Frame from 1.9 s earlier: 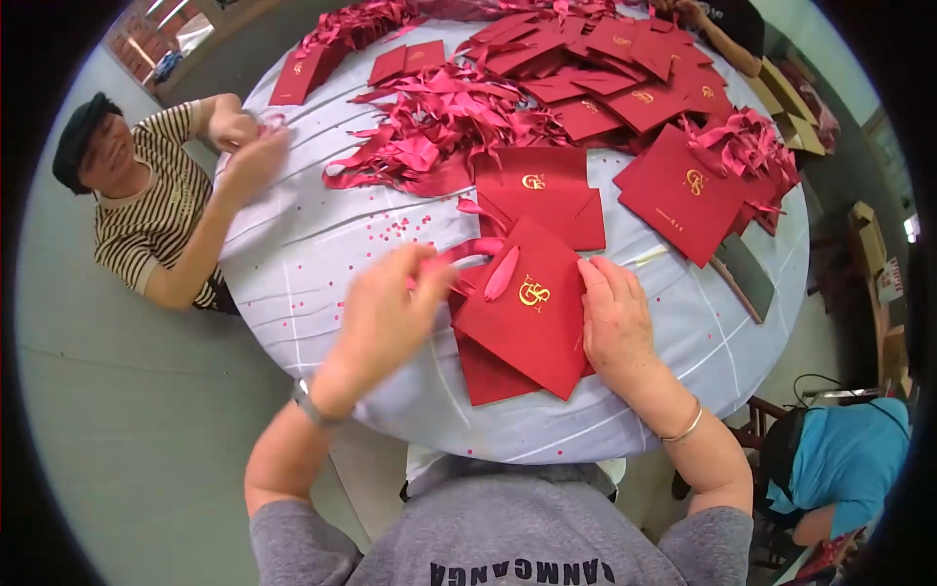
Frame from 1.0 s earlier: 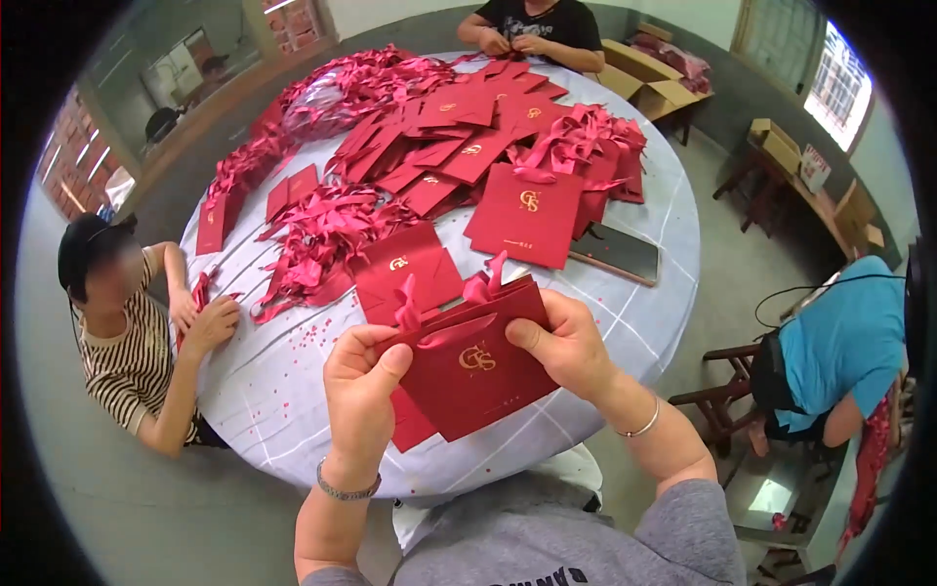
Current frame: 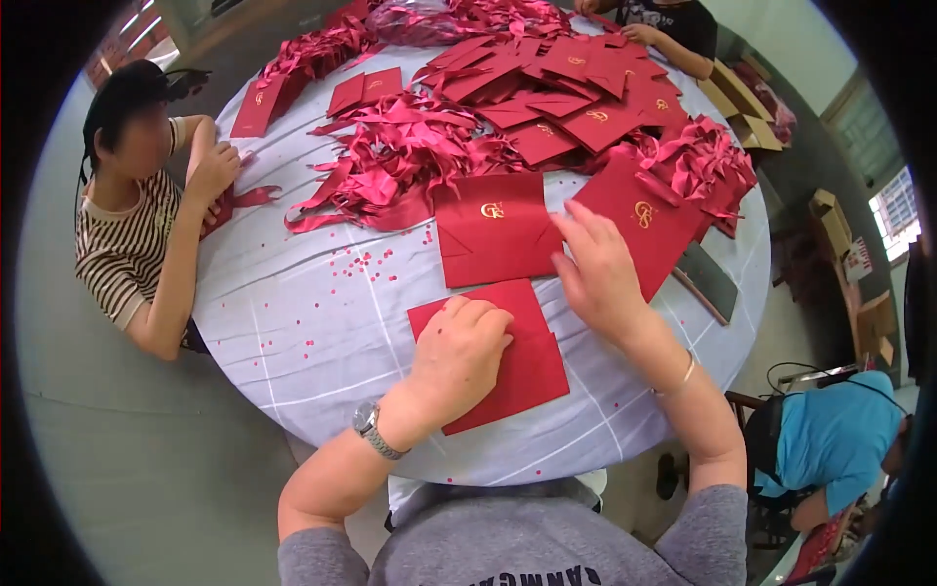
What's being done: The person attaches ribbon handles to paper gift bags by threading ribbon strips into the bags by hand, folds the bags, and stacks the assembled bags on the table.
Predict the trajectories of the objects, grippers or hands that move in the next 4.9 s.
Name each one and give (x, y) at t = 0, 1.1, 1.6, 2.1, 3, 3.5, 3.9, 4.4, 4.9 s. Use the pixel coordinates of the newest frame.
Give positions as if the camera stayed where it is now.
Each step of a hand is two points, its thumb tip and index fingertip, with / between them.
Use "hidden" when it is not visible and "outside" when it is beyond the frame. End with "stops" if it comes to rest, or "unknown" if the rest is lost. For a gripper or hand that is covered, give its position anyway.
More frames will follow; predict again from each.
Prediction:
red gift bag with gold logo: (495, 230) (502, 349) (498, 345) (501, 350) (490, 344) (491, 349) (489, 354) (474, 350) (474, 350)
pink satin ribbon: hidden hidden hidden hidden hidden (423, 207) (522, 155) (477, 246) (612, 230)
left hand: (502, 340)/(505, 325) (483, 323)/(461, 272) (488, 319)/(463, 270) (493, 322)/(469, 276) (478, 321)/(456, 278) (487, 323)/(463, 277) (478, 303)/(455, 264) (465, 237)/(461, 237) (457, 260)/(449, 240)
right hand: (559, 258)/(555, 220) (530, 201)/(531, 191) (556, 58)/(562, 72) (541, 102)/(536, 106) (460, 173)/(451, 168) (446, 216)/(450, 208) (536, 137)/(521, 134) (497, 249)/(497, 243) (740, 163)/(722, 154)

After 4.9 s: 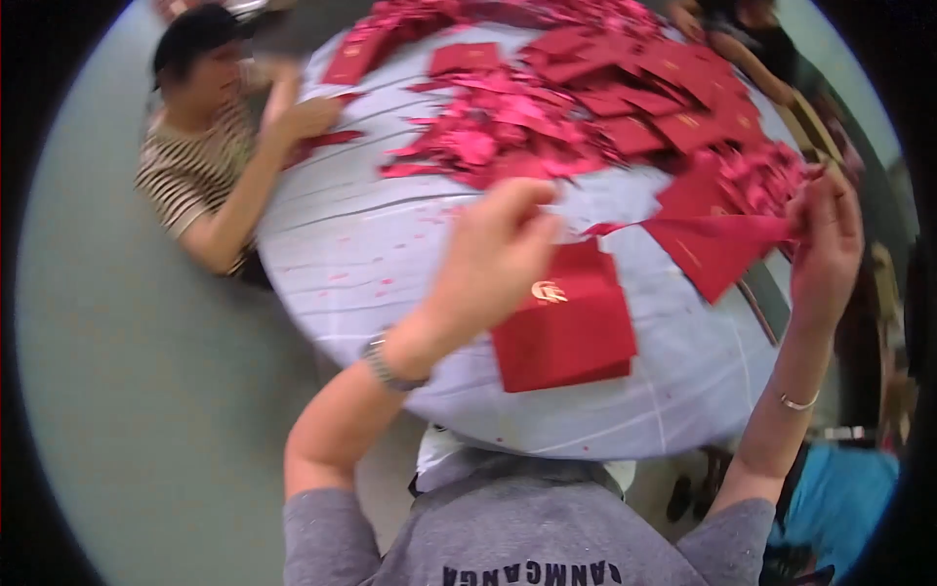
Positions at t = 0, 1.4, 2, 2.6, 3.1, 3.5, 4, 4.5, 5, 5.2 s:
red gift bag with gold logo: (561, 312) (579, 276) (573, 286) (580, 298) (584, 240) (615, 271) (611, 296) (566, 308) (571, 308) (561, 328)
pink satin ribbon: (703, 229) (721, 315) (719, 318) (719, 314) (721, 320) (726, 321) (729, 325) (708, 332) (703, 343) (696, 339)
left hand: (563, 223)/(557, 204) (555, 224)/(541, 222) (536, 223)/(536, 230) (568, 217)/(574, 221) (553, 245)/(543, 216) (573, 254)/(555, 218) (530, 226)/(543, 268) (474, 248)/(480, 265) (566, 283)/(560, 247) (565, 278)/(554, 268)
right hand: (819, 191)/(805, 180) (644, 259)/(649, 252) (635, 248)/(637, 242) (649, 248)/(650, 241) (677, 233)/(675, 229) (686, 220)/(684, 221) (687, 240)/(686, 232) (639, 252)/(644, 246) (605, 261)/(614, 251) (598, 267)/(602, 258)

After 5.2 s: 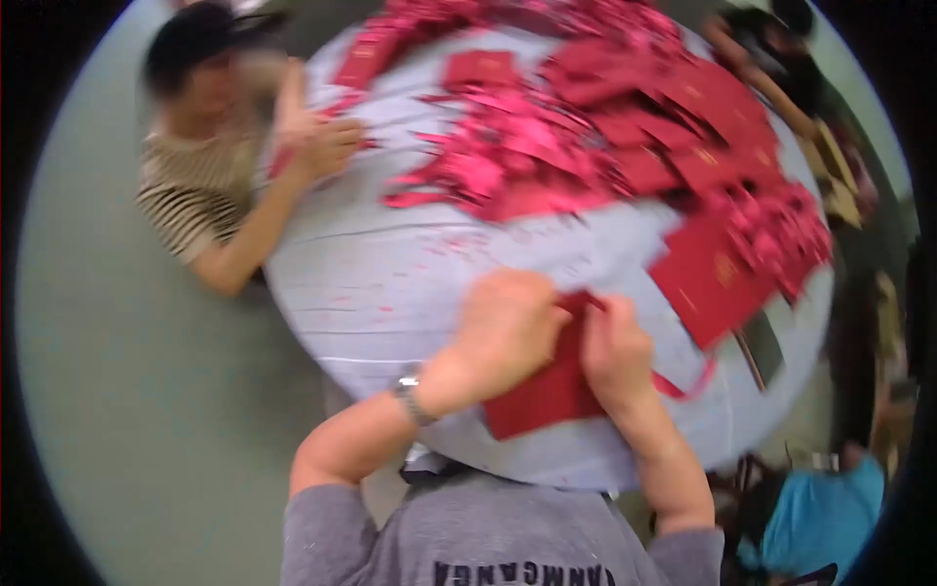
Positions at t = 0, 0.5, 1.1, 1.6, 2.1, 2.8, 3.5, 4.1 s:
red gift bag with gold logo: (553, 366) (540, 372) (533, 379) (534, 379) (533, 378) (541, 382) stops
pink satin ribbon: (681, 390) (677, 376) (664, 371) (662, 363) (662, 356) (675, 376) (556, 326) (641, 375)
left hand: (562, 320)/(552, 310) (560, 309)/(563, 305) (540, 333)/(564, 323) (540, 333)/(564, 322) (535, 323)/(555, 310) (543, 331)/(553, 329) (494, 356)/(500, 337) (505, 331)/(503, 326)
right hand: (595, 311)/(600, 301) (587, 331)/(584, 311) (573, 343)/(575, 337) (568, 333)/(571, 331) (560, 334)/(565, 322) (567, 354)/(577, 331) (580, 359)/(587, 319) (703, 455)/(714, 416)

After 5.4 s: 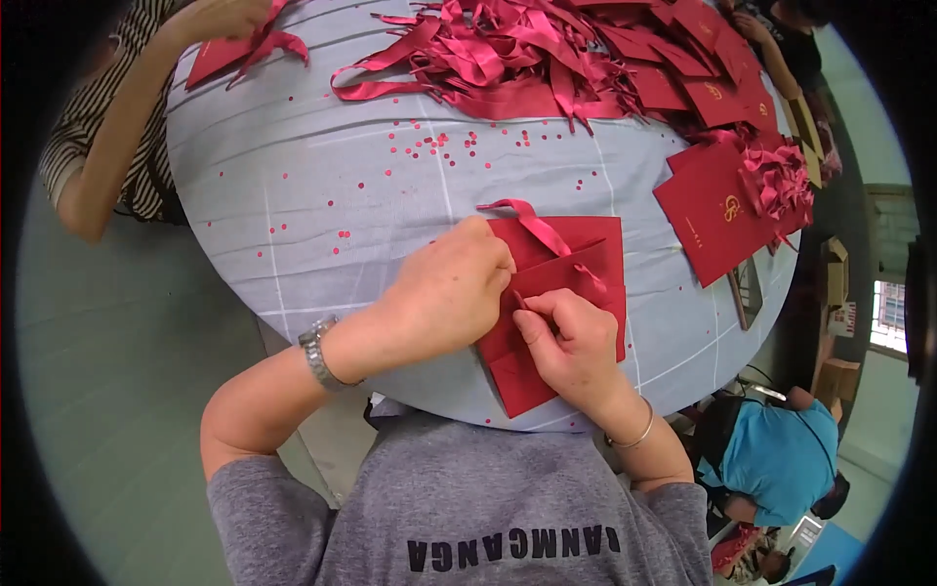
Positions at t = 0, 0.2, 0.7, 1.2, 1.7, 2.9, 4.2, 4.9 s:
red gift bag with gold logo: (530, 325) (522, 327) (514, 326) (510, 324) (515, 327) (533, 332) (542, 310) (533, 306)
pink satin ribbon: (583, 274) (582, 272) (579, 270) (571, 265) (568, 265) (569, 261) (573, 282) (493, 283)
left hand: (497, 273)/(495, 269) (495, 273)/(492, 273) (489, 278)/(487, 282) (471, 295)/(484, 275) (458, 293)/(462, 280) (472, 291)/(484, 279) (447, 292)/(458, 288) (373, 198)/(380, 183)
right hand: (519, 312)/(528, 304) (513, 315)/(523, 307) (509, 308)/(516, 312) (516, 288)/(522, 293) (517, 285)/(522, 288) (499, 289)/(508, 295) (584, 375)/(623, 339) (542, 366)/(585, 289)

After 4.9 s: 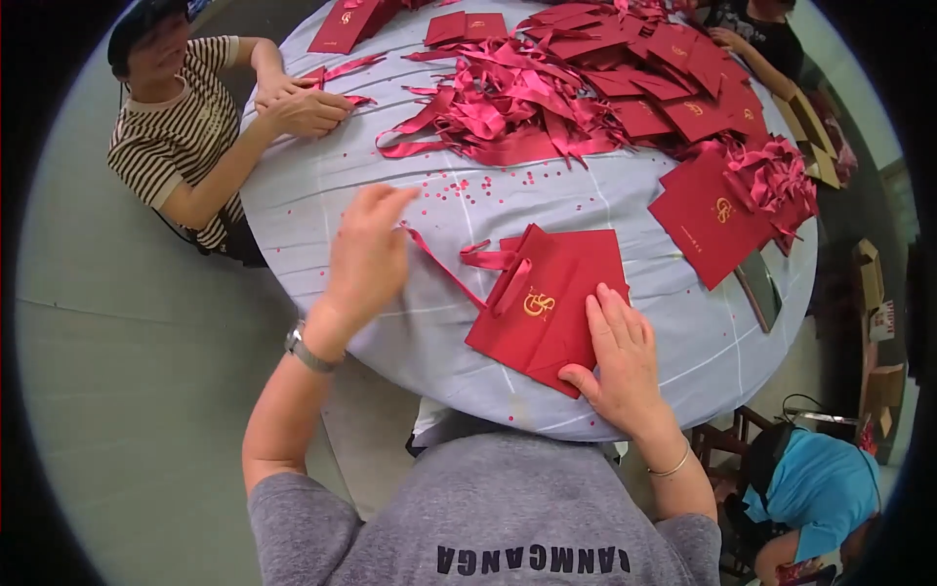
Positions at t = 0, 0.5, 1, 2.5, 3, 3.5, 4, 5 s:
red gift bag with gold logo: (545, 311) (543, 313) (546, 314) (593, 254) (588, 253) (588, 255) (594, 270) (592, 264)
pink satin ribbon: (505, 286) (499, 286) (546, 179) stops
pink satin ribbon: hidden hidden hidden hidden hidden (618, 98) (610, 166) (716, 305)
left hand: (411, 228)/(416, 217) (442, 239)/(436, 236) (461, 319)/(448, 303) (479, 286)/(482, 269) (620, 304)/(615, 240) (614, 301)/(613, 244) (614, 230)/(608, 234) (606, 259)/(596, 250)
right hand: (562, 372)/(593, 296) (562, 372)/(589, 295) (569, 363)/(591, 289) (562, 369)/(558, 328) (581, 121)/(577, 114) (619, 89)/(609, 92) (631, 169)/(613, 164) (616, 285)/(617, 276)

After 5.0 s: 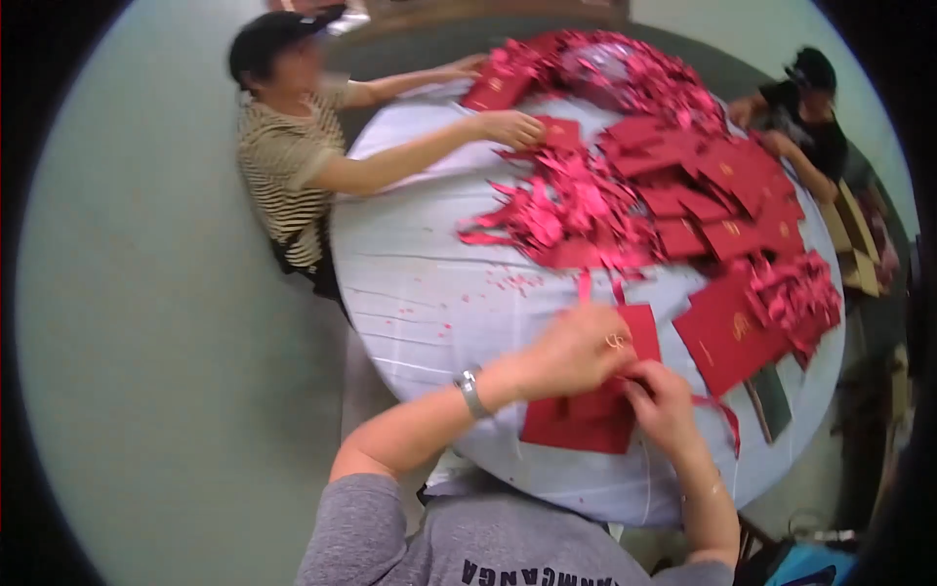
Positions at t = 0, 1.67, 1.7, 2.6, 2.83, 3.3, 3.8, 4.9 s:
red gift bag with gold logo: (608, 360) (592, 388) (592, 387) (604, 400) (604, 409) (592, 402) (601, 401) (604, 383)
pink satin ribbon: (586, 289) (586, 289) (586, 289) (586, 289) (586, 289) (603, 299) (615, 308) (603, 295)
pink satin ribbon: (713, 407) (700, 380) (700, 378) (636, 339) (640, 355) (593, 317) (641, 362) (666, 384)
left hand: (619, 358)/(612, 349) (600, 338)/(606, 329) (599, 337)/(605, 327) (610, 338)/(620, 336) (613, 354)/(628, 353) (555, 301)/(564, 294) (572, 334)/(575, 322) (568, 342)/(571, 330)
right hand: (626, 381)/(628, 374) (622, 342)/(627, 346) (621, 341)/(626, 346) (623, 351)/(631, 334) (626, 362)/(634, 346) (627, 357)/(635, 341) (636, 363)/(647, 344) (713, 466)/(717, 439)

